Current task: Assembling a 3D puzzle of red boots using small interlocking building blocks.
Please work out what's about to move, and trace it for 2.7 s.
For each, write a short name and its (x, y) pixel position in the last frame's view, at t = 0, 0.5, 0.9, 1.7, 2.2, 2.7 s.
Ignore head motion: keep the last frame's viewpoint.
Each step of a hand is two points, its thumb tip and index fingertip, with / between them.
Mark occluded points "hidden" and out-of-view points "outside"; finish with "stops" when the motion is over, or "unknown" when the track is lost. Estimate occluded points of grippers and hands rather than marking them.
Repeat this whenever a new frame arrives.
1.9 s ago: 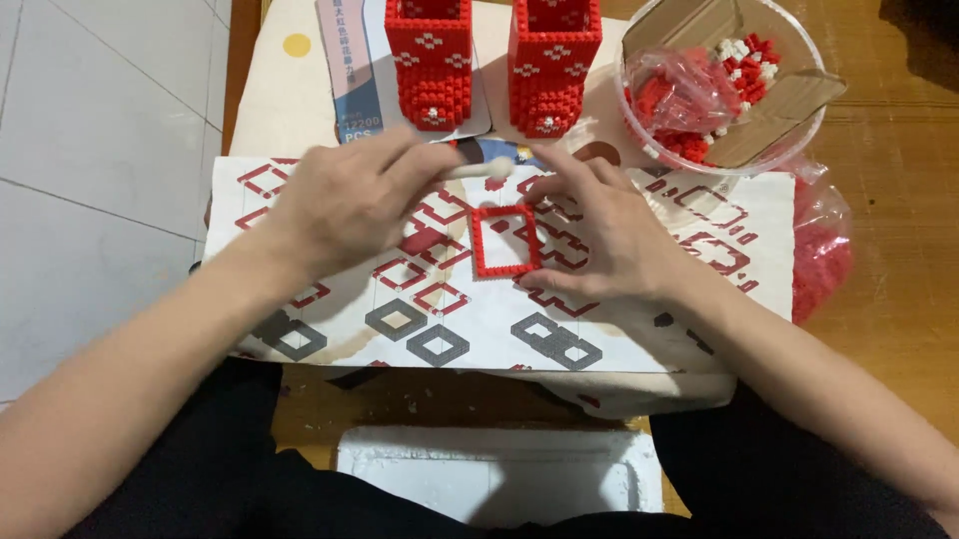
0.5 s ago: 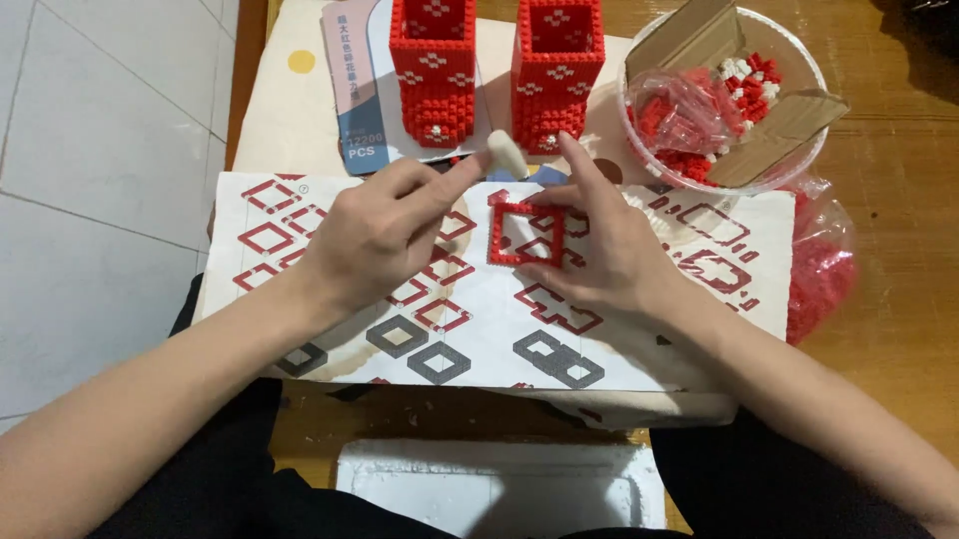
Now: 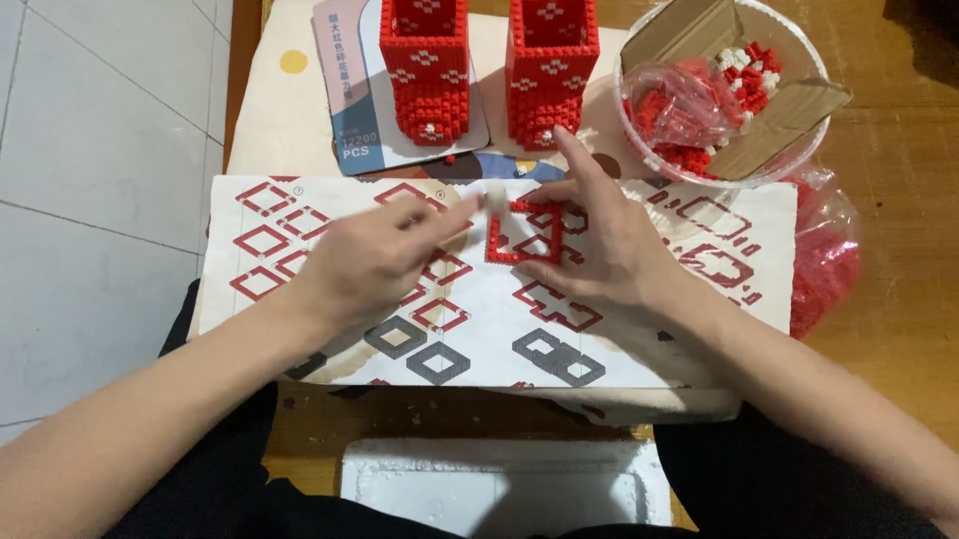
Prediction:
small wooden mallet: (485, 202) (472, 214) (487, 212) (499, 166) (520, 168) (535, 193)
left hand: (448, 230)/(480, 203) (419, 234)/(467, 207) (437, 242)/(477, 220) (464, 188)/(450, 196) (482, 182)/(465, 190) (488, 206)/(473, 204)
right hand: (517, 265)/(561, 140) (518, 259)/(559, 140) (521, 264)/(563, 141) (524, 257)/(538, 116) (521, 257)/(549, 107) (510, 265)/(540, 104)

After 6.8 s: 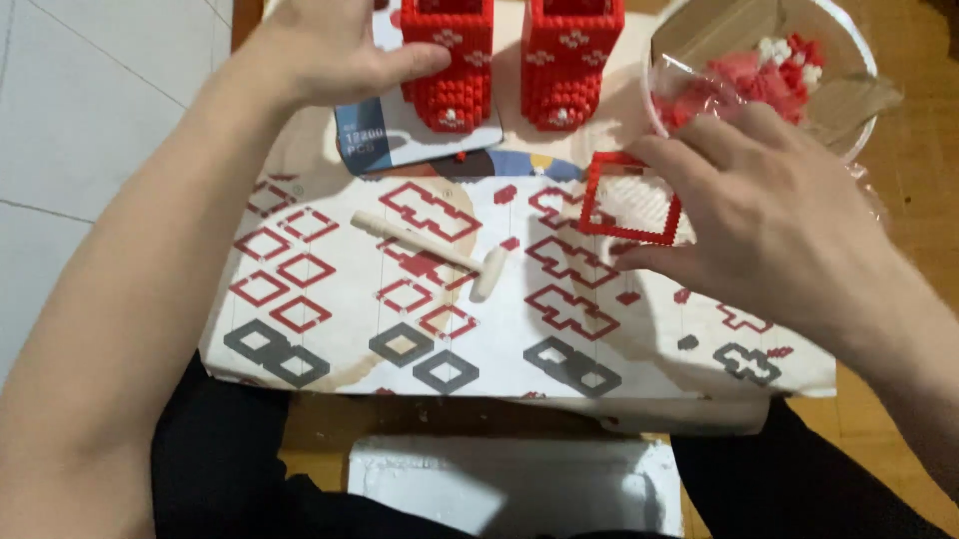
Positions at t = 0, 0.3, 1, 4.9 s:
red square block frame: (631, 198) (598, 227) (579, 243) (579, 243)
red block boot: (448, 63) (423, 26) stops
clear plastic bag of red blocks: (716, 90) (716, 90) (755, 95) (730, 90)
left hand: (443, 60)/outside (551, 86)/outside (705, 96)/(683, 104) unknown
right hand: (612, 269)/(629, 126) (589, 292)/(604, 175) (726, 142)/(726, 77) (752, 111)/(751, 78)

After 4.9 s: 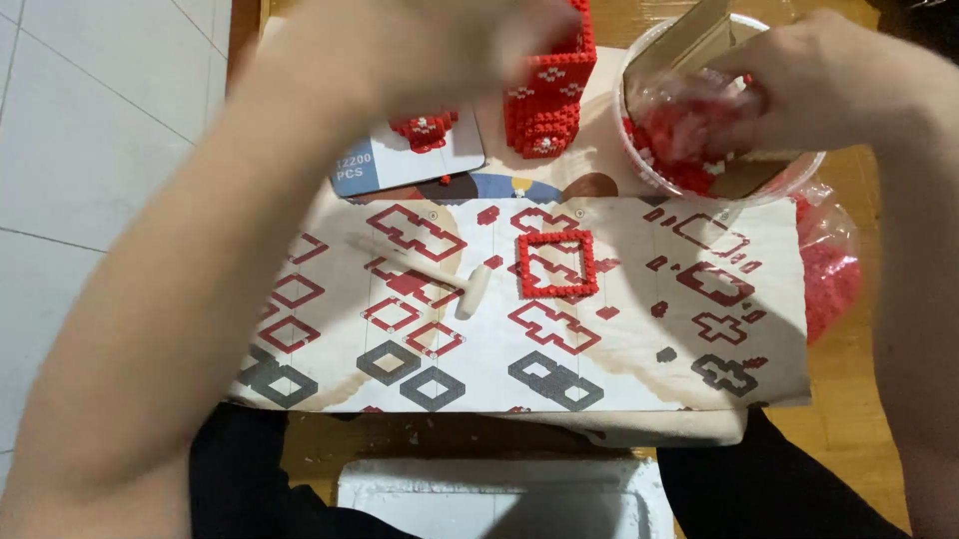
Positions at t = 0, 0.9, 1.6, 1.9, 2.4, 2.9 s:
clear plastic bag of red blocks: (692, 120) (711, 120) (718, 158) (700, 144) (669, 106) (642, 111)
right hand: (713, 139)/(711, 108) (742, 101)/(687, 76) (688, 181)/(686, 125) (690, 187)/(686, 122) (660, 145)/(691, 100) (647, 87)/outside

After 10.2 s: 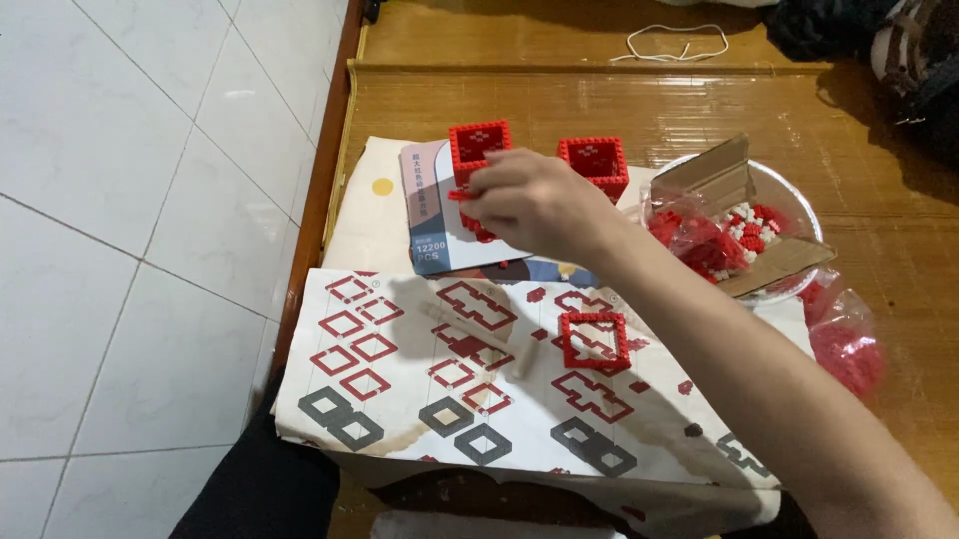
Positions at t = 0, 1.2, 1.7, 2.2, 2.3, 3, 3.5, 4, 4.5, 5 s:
small red block: (457, 195) hidden (618, 129) hidden hidden hidden hidden hidden hidden (526, 174)
small red block: hidden (363, 173) (363, 173) (363, 173) (363, 173) hidden hidden hidden hidden (514, 174)
right hand: (467, 214)/(469, 218) (490, 165)/(494, 159) (611, 137)/(634, 128) (599, 184)/(612, 160) (596, 176)/(602, 155) (538, 182)/(526, 170) (533, 189)/(523, 175) (529, 197)/(518, 176) (544, 174)/(535, 158) (534, 184)/(527, 168)

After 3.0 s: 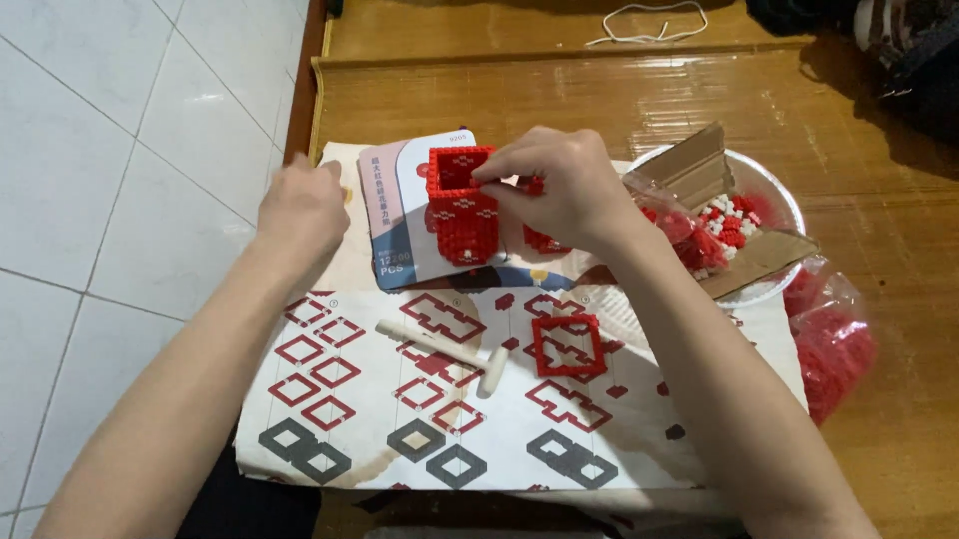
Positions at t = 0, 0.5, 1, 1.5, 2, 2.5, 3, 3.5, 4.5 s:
left hand: (339, 195)/(330, 188) (318, 184)/(336, 173) (255, 186)/(273, 174) (494, 169)/(492, 144) (448, 182)/(469, 168) (454, 184)/(464, 171) (469, 196)/(470, 174) (463, 192)/(471, 180) (472, 189)/(480, 174)

